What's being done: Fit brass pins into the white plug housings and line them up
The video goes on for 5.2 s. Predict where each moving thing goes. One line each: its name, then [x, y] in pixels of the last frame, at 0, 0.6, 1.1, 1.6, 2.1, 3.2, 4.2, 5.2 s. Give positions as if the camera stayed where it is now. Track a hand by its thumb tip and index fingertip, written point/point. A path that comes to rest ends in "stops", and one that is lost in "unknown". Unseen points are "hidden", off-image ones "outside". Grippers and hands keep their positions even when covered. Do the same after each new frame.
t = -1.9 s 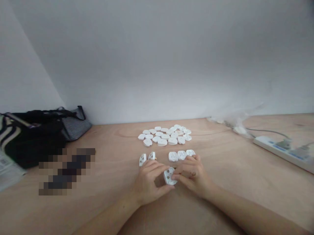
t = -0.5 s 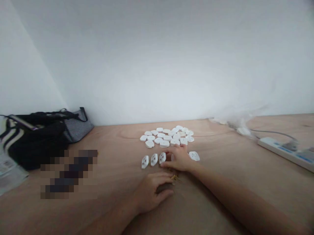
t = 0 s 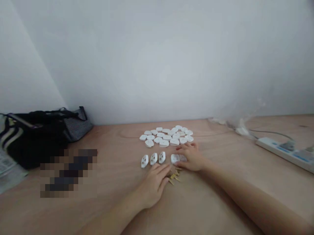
white plug housing: [175, 158] [181, 170] [181, 172] [179, 175] [179, 176] [177, 176] [176, 178] [171, 177]
left hand: [168, 179]/[175, 168] [165, 175]/[170, 176] [166, 173]/[169, 175] [170, 178]/[175, 180] [173, 179]/[178, 179] [167, 172]/[166, 176] [173, 187]/[171, 168] [169, 186]/[171, 173]
right hand: [175, 164]/[174, 156] [182, 182]/[178, 166] [181, 182]/[180, 168] [179, 187]/[176, 173] [178, 188]/[175, 175] [179, 187]/[174, 172] [176, 196]/[173, 162] [185, 186]/[188, 186]

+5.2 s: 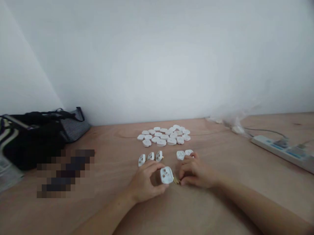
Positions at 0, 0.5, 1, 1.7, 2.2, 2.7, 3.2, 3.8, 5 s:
white plug housing: [166, 175] [167, 176] [168, 176] [169, 173] [172, 155] [166, 155] stops
white plug housing: [181, 155] [181, 155] [181, 155] [181, 155] [181, 155] [181, 155] [179, 161] [173, 174] [177, 169]
brass pin: hidden [182, 180] [172, 176] hidden hidden hidden hidden hidden hidden
left hand: [164, 184]/[167, 171] [165, 184]/[167, 171] [166, 185]/[168, 172] [170, 182]/[169, 168] [165, 183]/[166, 176] [166, 182]/[167, 178] [163, 171]/[165, 173] [164, 171]/[167, 171] [165, 175]/[167, 174]
right hand: [180, 183]/[183, 183] [185, 177]/[186, 178] [177, 176]/[180, 177] [173, 188]/[170, 164] [172, 161]/[172, 153] [176, 160]/[175, 149] [178, 170]/[179, 158] [172, 186]/[170, 171] [176, 179]/[175, 166]

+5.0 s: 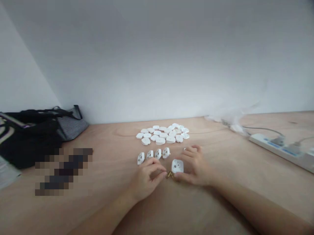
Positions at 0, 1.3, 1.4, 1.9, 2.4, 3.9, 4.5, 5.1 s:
white plug housing: [177, 166] [173, 174] [173, 175] [173, 173] [172, 175] [171, 175] [170, 173] [170, 172]
left hand: [165, 173]/[167, 172] [167, 171]/[170, 172] [168, 172]/[170, 171] [172, 185]/[173, 167] [172, 186]/[173, 167] [171, 187]/[170, 167] [172, 184]/[169, 164] [173, 183]/[169, 165]
right hand: [176, 176]/[175, 163] [173, 188]/[168, 168] [172, 189]/[168, 168] [174, 188]/[171, 159] [173, 197]/[170, 161] [180, 170]/[179, 171] [176, 170]/[175, 173] [174, 180]/[171, 162]

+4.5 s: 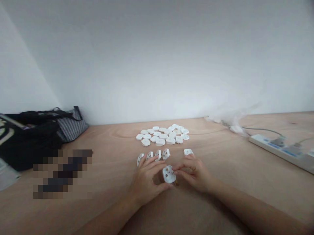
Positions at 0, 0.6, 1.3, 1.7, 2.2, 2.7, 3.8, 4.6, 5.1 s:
white plug housing: [169, 174] [170, 174] [173, 168] [174, 153] stops
white plug housing: [188, 152] [188, 152] [188, 152] [189, 153] [189, 155] [182, 174] [173, 173] [172, 173] [180, 161]
left hand: [171, 186]/[169, 166] [173, 185]/[169, 166] [172, 182]/[169, 164] [174, 195]/[179, 176] [171, 187]/[177, 177] [170, 183]/[177, 179] [167, 172]/[169, 174] [168, 172]/[170, 172] [171, 183]/[175, 179]
right hand: [176, 171]/[174, 174] [174, 182]/[170, 164] [174, 178]/[172, 160] [173, 158]/[174, 149] [188, 161]/[185, 151] [185, 191]/[177, 168] [172, 185]/[173, 170] [171, 185]/[172, 171] [180, 167]/[182, 158]

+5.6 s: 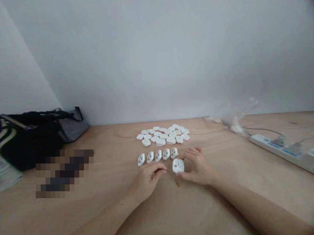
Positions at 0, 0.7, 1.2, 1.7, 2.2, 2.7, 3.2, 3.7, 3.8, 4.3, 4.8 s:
white plug housing: [178, 166] [173, 176] [173, 175] [172, 176] [171, 179] [172, 178] [167, 170] [169, 173] [170, 174] [170, 174] [169, 172]
brass pin: [178, 183] hidden hidden hidden hidden hidden [175, 185] [176, 167] [176, 170] [173, 174] hidden
left hand: [164, 170]/[167, 172] [169, 173]/[173, 174] [168, 173]/[176, 169] [169, 173]/[169, 175] [169, 172]/[165, 165] [174, 191]/[174, 172] [167, 179]/[167, 163] [170, 183]/[171, 167] [170, 183]/[171, 167] [171, 184]/[171, 167] [172, 180]/[170, 166]
right hand: [178, 175]/[178, 162] [174, 190]/[172, 172] [174, 187]/[171, 169] [173, 190]/[171, 172] [172, 193]/[169, 172] [174, 196]/[173, 168] [177, 184]/[181, 183] [179, 165]/[178, 165] [177, 169]/[176, 171] [176, 174]/[173, 177] [176, 181]/[171, 166]

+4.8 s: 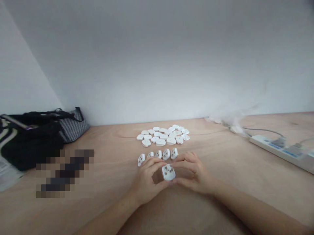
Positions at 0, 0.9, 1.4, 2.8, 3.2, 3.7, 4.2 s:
white plug housing: [168, 172] [171, 173] [183, 151] stops
left hand: [172, 181]/[169, 167] [173, 186]/[168, 165] [174, 199]/[177, 174] [170, 197]/[172, 171] [157, 172]/[158, 171] [146, 168]/[147, 152] [141, 167]/[144, 156]
right hand: [175, 182]/[170, 167] [173, 186]/[169, 167] [184, 155]/[182, 148] [180, 192]/[170, 168] stops

